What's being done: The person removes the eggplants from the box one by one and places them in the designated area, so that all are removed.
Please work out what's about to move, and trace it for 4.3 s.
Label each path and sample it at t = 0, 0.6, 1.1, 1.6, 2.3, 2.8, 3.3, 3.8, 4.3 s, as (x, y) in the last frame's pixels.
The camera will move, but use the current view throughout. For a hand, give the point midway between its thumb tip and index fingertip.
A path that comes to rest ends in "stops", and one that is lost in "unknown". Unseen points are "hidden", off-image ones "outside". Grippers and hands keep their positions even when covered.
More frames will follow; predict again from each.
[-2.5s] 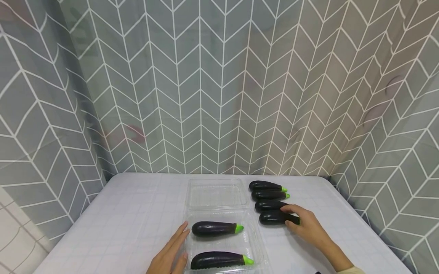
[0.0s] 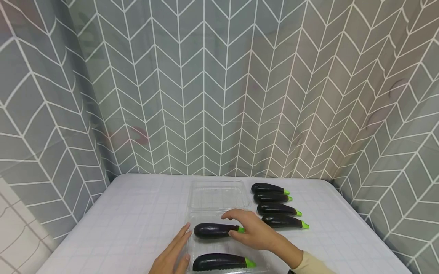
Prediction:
dark purple eggplant with green stem: (218, 231) (218, 231) (218, 232) (218, 231) (217, 230) (219, 221) (225, 218) (234, 217) (246, 214)
right hand: (224, 228) (223, 236) (223, 239) (224, 237) (224, 233) (226, 225) (232, 223) (241, 221) (253, 218)

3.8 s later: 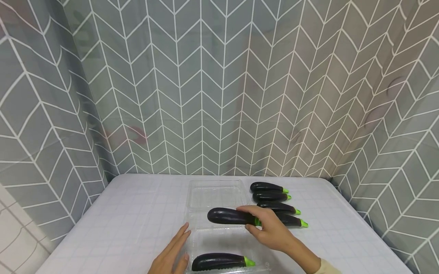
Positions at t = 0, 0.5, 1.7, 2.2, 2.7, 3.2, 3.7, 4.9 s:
dark purple eggplant with green stem: (233, 217) (244, 214) (270, 217) (277, 219) (284, 222) (288, 226) (288, 230) (288, 232)
right hand: (240, 221) (251, 218) (277, 222) (284, 223) (293, 226) (296, 230) (297, 232) (296, 236)

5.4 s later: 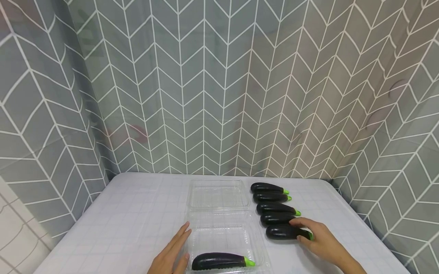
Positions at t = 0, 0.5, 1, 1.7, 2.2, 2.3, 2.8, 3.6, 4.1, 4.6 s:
dark purple eggplant with green stem: (222, 261) (222, 261) (222, 261) (222, 261) (222, 261) (222, 261) (221, 259) (222, 255) (222, 252) (222, 247)
right hand: (294, 234) (283, 229) (264, 226) (241, 234) (226, 247) (224, 249) (218, 261) (218, 259) (218, 256) (220, 251)

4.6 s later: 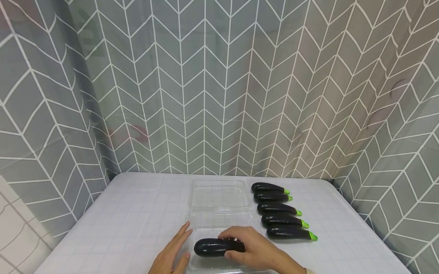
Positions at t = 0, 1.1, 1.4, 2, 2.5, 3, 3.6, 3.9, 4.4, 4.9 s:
dark purple eggplant with green stem: (223, 247) (229, 238) (234, 235) (244, 232) (252, 232) (259, 235) (267, 236) (271, 236) (277, 238) (284, 238)
right hand: (220, 251) (227, 240) (232, 238) (242, 235) (251, 235) (257, 237) (265, 238) (269, 238) (276, 240) (283, 240)

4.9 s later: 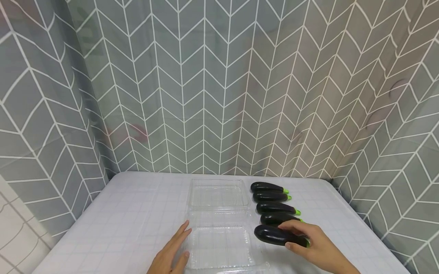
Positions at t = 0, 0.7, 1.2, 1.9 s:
dark purple eggplant with green stem: (283, 237) (290, 239) (292, 243) (293, 246)
right hand: (282, 239) (290, 241) (292, 246) (294, 250)

